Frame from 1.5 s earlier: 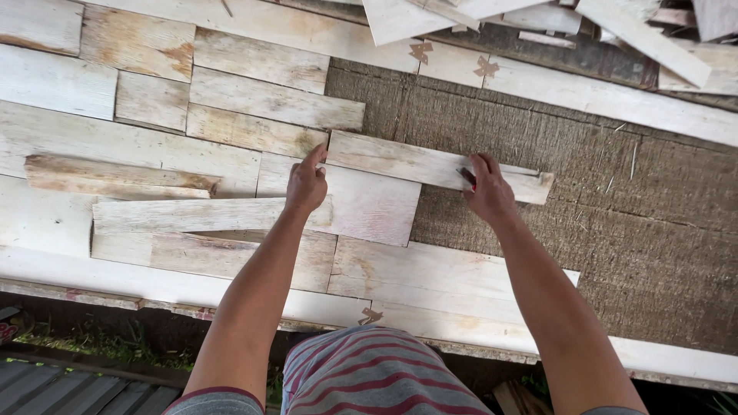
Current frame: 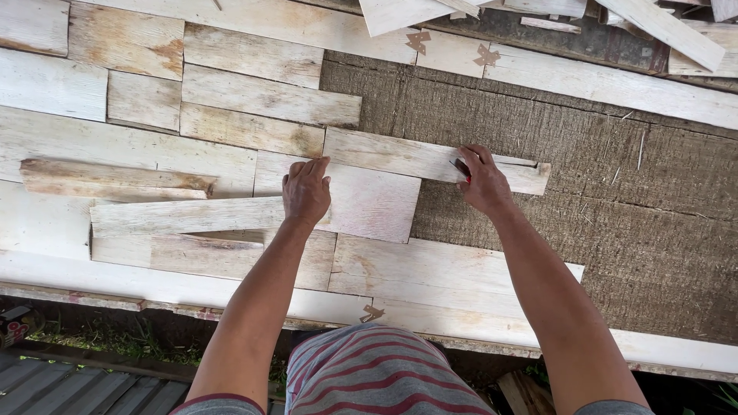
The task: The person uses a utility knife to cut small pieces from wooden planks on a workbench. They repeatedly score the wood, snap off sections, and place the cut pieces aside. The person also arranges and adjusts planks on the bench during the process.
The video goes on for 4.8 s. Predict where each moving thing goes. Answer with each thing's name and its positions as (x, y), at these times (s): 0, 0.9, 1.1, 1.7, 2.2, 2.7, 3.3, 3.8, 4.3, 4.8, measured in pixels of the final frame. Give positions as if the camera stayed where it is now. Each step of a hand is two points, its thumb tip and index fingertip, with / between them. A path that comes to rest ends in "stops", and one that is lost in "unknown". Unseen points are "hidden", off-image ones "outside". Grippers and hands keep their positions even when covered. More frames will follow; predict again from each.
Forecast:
red utility knife: (461, 169) (461, 166) (460, 165) (460, 165) (460, 169) (457, 165) (453, 181) (362, 250) (268, 228) (270, 222)
left hand: (326, 180)/(327, 159) (339, 164)/(334, 145) (338, 164)/(338, 137) (337, 163)/(338, 137) (340, 161)/(340, 132) (340, 161)/(338, 130) (326, 201)/(322, 172) (284, 266)/(274, 243) (212, 244)/(200, 211) (201, 239)/(196, 204)
right hand: (459, 188)/(460, 151) (456, 186)/(456, 150) (456, 187)/(455, 150) (457, 188)/(456, 151) (456, 186)/(455, 151) (455, 188)/(455, 152) (449, 197)/(454, 164) (354, 265)/(353, 231) (273, 247)/(259, 204) (273, 234)/(267, 209)

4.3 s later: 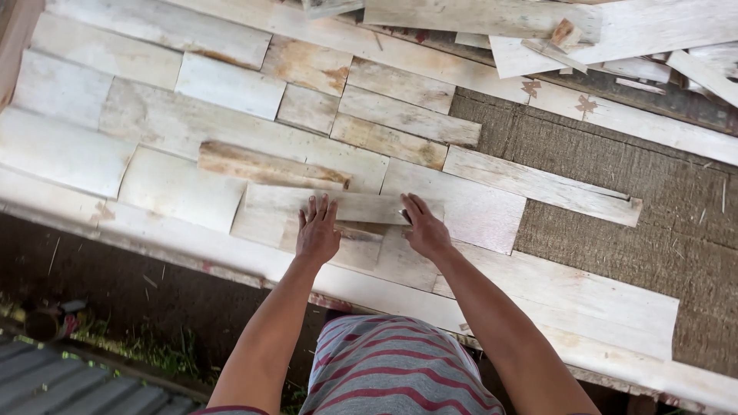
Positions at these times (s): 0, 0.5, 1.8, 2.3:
red utility knife: (407, 217) (400, 216) (518, 279) (542, 273)
long weathered wooden strip: (346, 206) (348, 210) (430, 227) (458, 218)
left hand: (340, 232)/(335, 201) (332, 227)/(333, 195) (344, 207)/(339, 195) (363, 194)/(365, 186)
right hand: (407, 235)/(404, 194) (402, 226)/(398, 205) (514, 252)/(526, 252) (554, 244)/(562, 240)

